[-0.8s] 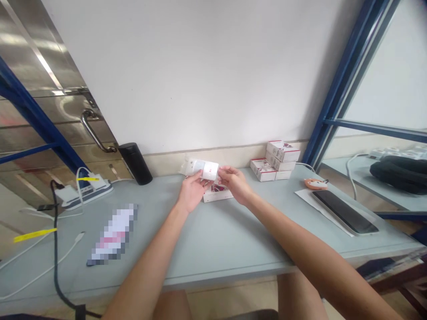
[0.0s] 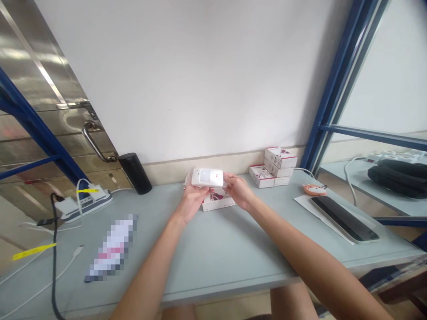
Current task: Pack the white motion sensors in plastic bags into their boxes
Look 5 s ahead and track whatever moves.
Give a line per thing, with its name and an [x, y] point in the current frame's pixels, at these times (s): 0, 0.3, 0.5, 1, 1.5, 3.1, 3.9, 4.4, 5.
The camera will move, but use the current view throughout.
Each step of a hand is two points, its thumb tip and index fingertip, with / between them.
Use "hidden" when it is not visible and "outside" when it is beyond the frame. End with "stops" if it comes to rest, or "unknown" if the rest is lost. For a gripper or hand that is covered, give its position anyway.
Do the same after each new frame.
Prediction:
white motion sensor in plastic bag: [207, 178] [210, 177] [209, 178] [212, 184] [215, 175] [236, 155] [222, 161] stops
white and red sensor box: [218, 201] [218, 201] [218, 201] [218, 201] [218, 201] hidden [216, 191] stops
left hand: [210, 186]/[202, 169] [209, 184]/[196, 172] [207, 182]/[194, 173] [204, 178]/[209, 174] [205, 183]/[205, 173] unknown
right hand: [222, 175]/[221, 175] [224, 172]/[228, 176] [224, 171]/[226, 177] [222, 173]/[226, 181] [224, 170]/[228, 175] [236, 164]/[245, 156] [229, 172]/[233, 167] [227, 170]/[229, 170] [228, 171]/[231, 177]

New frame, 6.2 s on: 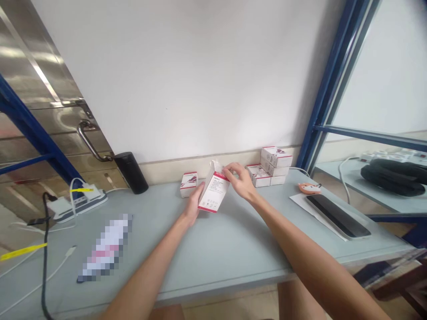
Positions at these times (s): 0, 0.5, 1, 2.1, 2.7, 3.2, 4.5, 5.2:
left hand: [204, 181]/[212, 182] [207, 184]/[212, 182] [213, 185]/[211, 174] [210, 187]/[212, 178] [204, 184]/[202, 176] [210, 190]/[207, 178] [208, 193]/[200, 183] [212, 192]/[205, 182]
right hand: [225, 169]/[224, 173] [218, 176]/[213, 171] [217, 179]/[214, 170] [219, 178]/[218, 179] [211, 193]/[213, 169] [223, 172]/[224, 178] [260, 172]/[259, 170] [227, 169]/[227, 168]

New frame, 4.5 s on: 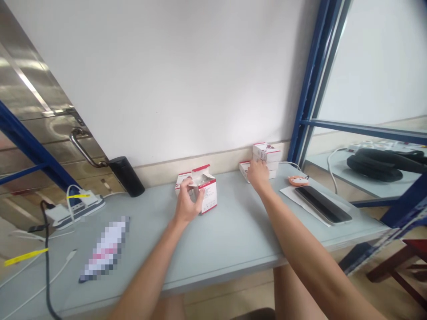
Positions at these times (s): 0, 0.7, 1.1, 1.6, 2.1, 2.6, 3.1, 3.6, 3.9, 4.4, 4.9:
white and red sensor box: [206, 193] [207, 191] [207, 194] [208, 194] [211, 192] [204, 193] [204, 194] [204, 195] [203, 195] [193, 188] [200, 183]
small white mounting bracket: hidden [212, 163] [202, 180] [206, 180] [211, 181] [202, 181] hidden hidden hidden hidden hidden
left hand: [202, 191]/[193, 183] [205, 191]/[198, 181] [203, 191]/[198, 181] [203, 189]/[206, 179] [207, 192]/[209, 180] [204, 189]/[203, 184] [202, 186]/[196, 173] [198, 184]/[203, 180] [196, 184]/[193, 178] [176, 180]/[180, 185] [191, 194]/[189, 182]
right hand: [252, 169]/[251, 167] [216, 168]/[217, 167] [212, 179]/[203, 184] [212, 175]/[211, 179] [215, 175]/[217, 177] [210, 178]/[210, 180] [209, 173]/[205, 172] [205, 178]/[206, 166] [204, 178]/[205, 178] [201, 204]/[198, 177] [213, 191]/[202, 184]

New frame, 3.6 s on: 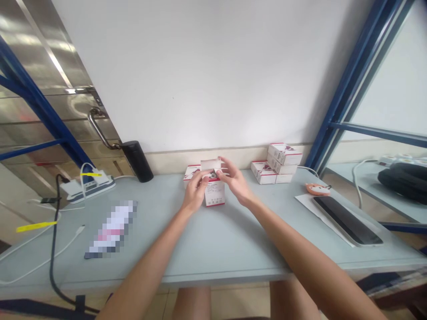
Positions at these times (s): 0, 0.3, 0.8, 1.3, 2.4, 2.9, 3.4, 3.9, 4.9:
white and red sensor box: [214, 189] [213, 189] [202, 181] [209, 177] [204, 171] stops
white and red sensor box: [264, 172] [264, 172] [264, 172] [264, 172] [259, 168] [255, 169] [226, 168] [215, 185] [227, 191]
left hand: [209, 177]/[213, 173] [206, 176]/[203, 170] [185, 170]/[188, 175] [198, 187]/[198, 174] [199, 183]/[202, 175] [197, 184]/[202, 176] [211, 183]/[207, 171] [210, 181]/[206, 171] [222, 193]/[223, 180]
right hand: [217, 171]/[218, 160] [216, 171]/[216, 172] [209, 198]/[208, 170] [221, 186]/[211, 178] [260, 178]/[257, 170] [254, 177]/[257, 166] [238, 166]/[228, 169] [224, 171]/[218, 171] [226, 163]/[224, 173]

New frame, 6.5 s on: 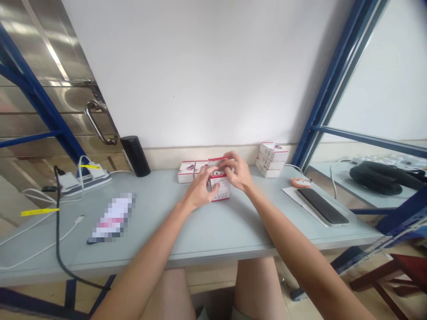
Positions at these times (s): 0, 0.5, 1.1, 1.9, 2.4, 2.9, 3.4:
white and red sensor box: [219, 185] [211, 179] [214, 174] [214, 173] [213, 173] stops
small white mounting bracket: hidden [225, 158] [231, 174] hidden hidden [235, 179] [235, 179]
left hand: [218, 185]/[217, 168] [212, 181]/[205, 168] [212, 180]/[212, 169] [210, 179]/[212, 170] [210, 179]/[211, 169] [209, 178]/[208, 167] [209, 178]/[208, 167]
right hand: [227, 167]/[219, 170] [224, 160]/[225, 159] [232, 173]/[229, 172] [221, 177]/[216, 170] [222, 174]/[223, 173] [239, 174]/[238, 174] [242, 173]/[240, 173]

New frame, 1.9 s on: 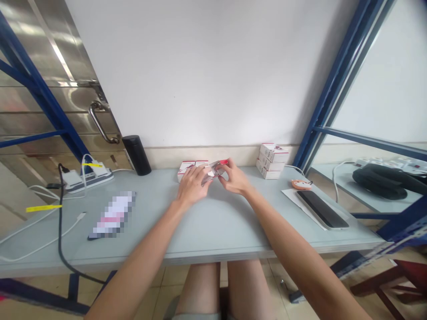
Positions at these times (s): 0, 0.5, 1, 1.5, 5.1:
right hand: [220, 178]/[216, 170] [221, 174]/[222, 174] [238, 175]/[238, 175] [241, 174]/[240, 174] [204, 246]/[196, 243]

